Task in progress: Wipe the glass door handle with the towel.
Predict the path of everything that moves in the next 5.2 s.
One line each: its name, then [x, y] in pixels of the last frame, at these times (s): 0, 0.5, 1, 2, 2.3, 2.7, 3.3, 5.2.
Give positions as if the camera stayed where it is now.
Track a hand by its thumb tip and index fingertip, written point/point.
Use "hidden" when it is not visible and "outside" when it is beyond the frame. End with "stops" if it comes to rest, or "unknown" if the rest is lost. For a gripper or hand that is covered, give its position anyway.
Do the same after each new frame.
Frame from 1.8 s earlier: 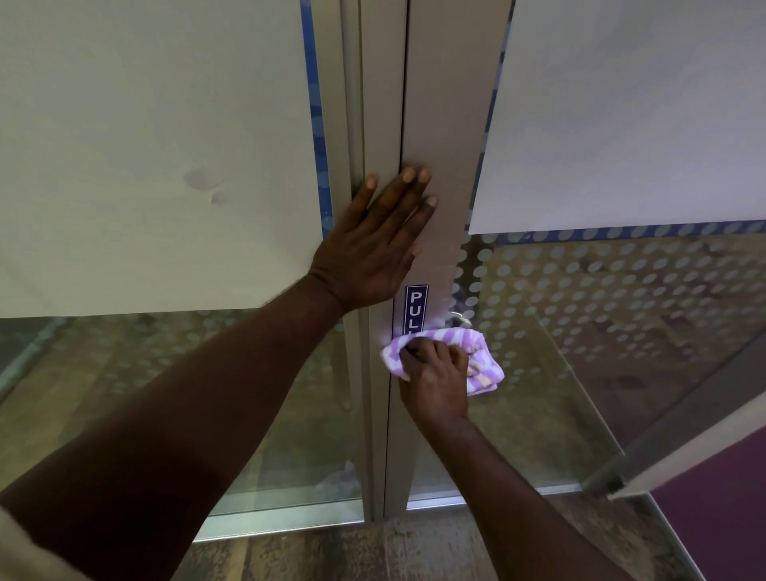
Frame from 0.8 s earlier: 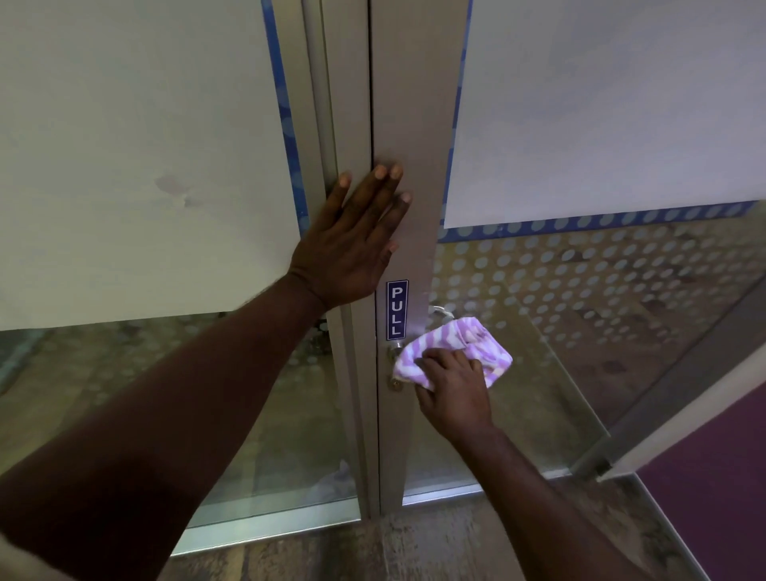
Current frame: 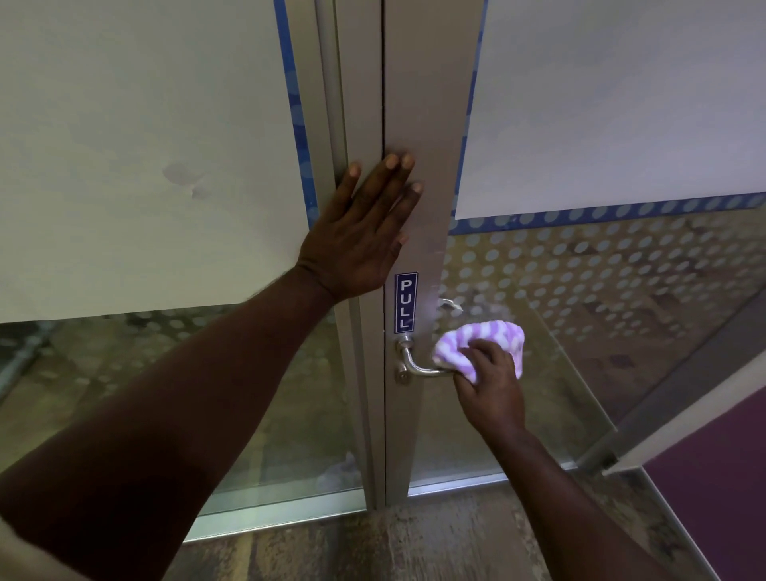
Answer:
purple and white striped towel: [479, 344] [442, 377] [483, 359] [435, 368] [427, 368] [432, 362] [485, 350] [404, 308]
right hand: [465, 372]/[464, 354] [452, 383]/[448, 368] [490, 358]/[495, 351] [470, 355]/[477, 324] [403, 383]/[420, 352] [413, 395]/[415, 361] [488, 360]/[478, 348] [397, 314]/[399, 287]

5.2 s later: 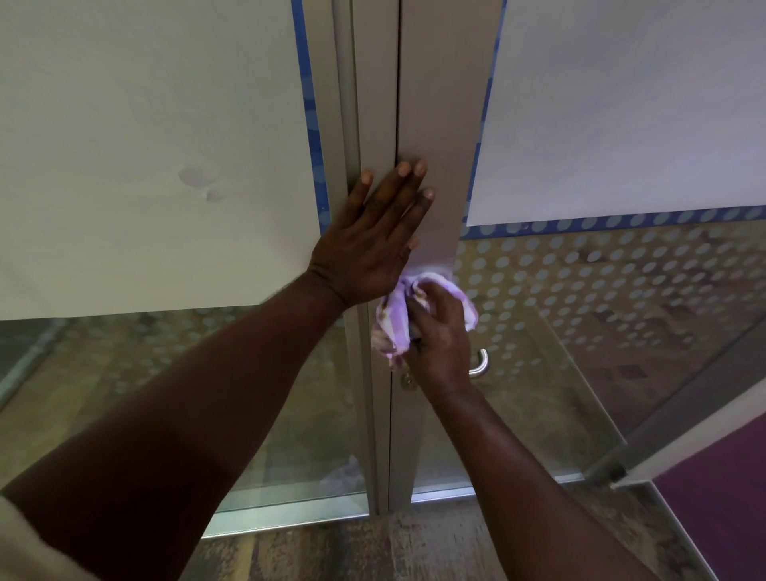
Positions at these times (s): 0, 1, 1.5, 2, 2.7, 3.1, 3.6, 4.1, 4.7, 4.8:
purple and white striped towel: [413, 314] [407, 349] [404, 380] [477, 367] [491, 469] [499, 495] [563, 508] outside hidden hidden
left hand: [404, 224]/[415, 176] [407, 224]/[417, 177] [405, 224]/[417, 177] [407, 226]/[417, 177] [407, 313]/[413, 262] [491, 498]/[506, 432] [522, 423]/[585, 454] outside/[662, 501] unknown
right hand: [406, 320]/[408, 293] [398, 355]/[402, 333] [422, 390]/[410, 370] [500, 379]/[497, 365] [527, 471]/[524, 465] [530, 450]/[537, 476] [692, 571]/[669, 479] outside unknown

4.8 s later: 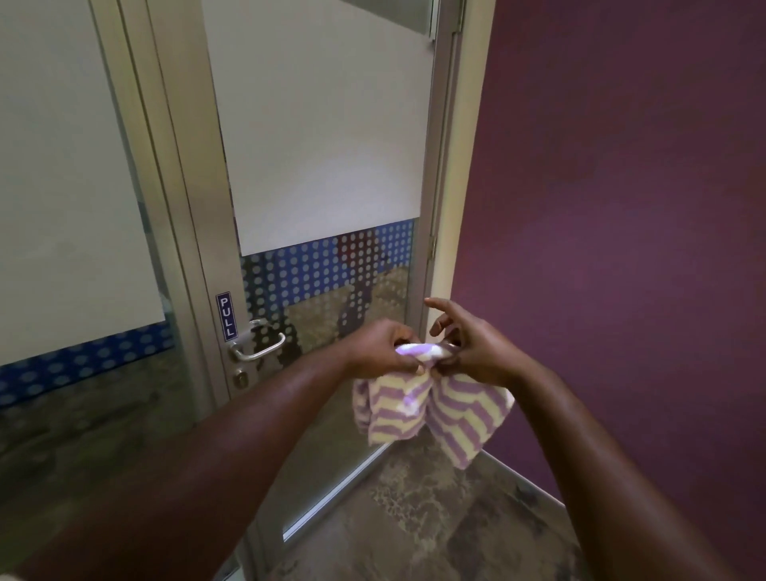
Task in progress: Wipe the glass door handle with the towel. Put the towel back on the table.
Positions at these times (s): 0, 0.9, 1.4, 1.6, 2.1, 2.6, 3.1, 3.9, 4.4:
purple and white striped towel: [429, 401] [424, 406] [538, 476] [632, 572] outside outside outside outside outside
left hand: [416, 369]/[415, 354] [437, 373]/[442, 366] [523, 419]/[517, 412] [617, 507]/[574, 413] outside outside outside outside outside
right hand: [436, 373]/[424, 304] [527, 400]/[483, 406] [590, 484]/[639, 466] [732, 580]/outside outside unknown

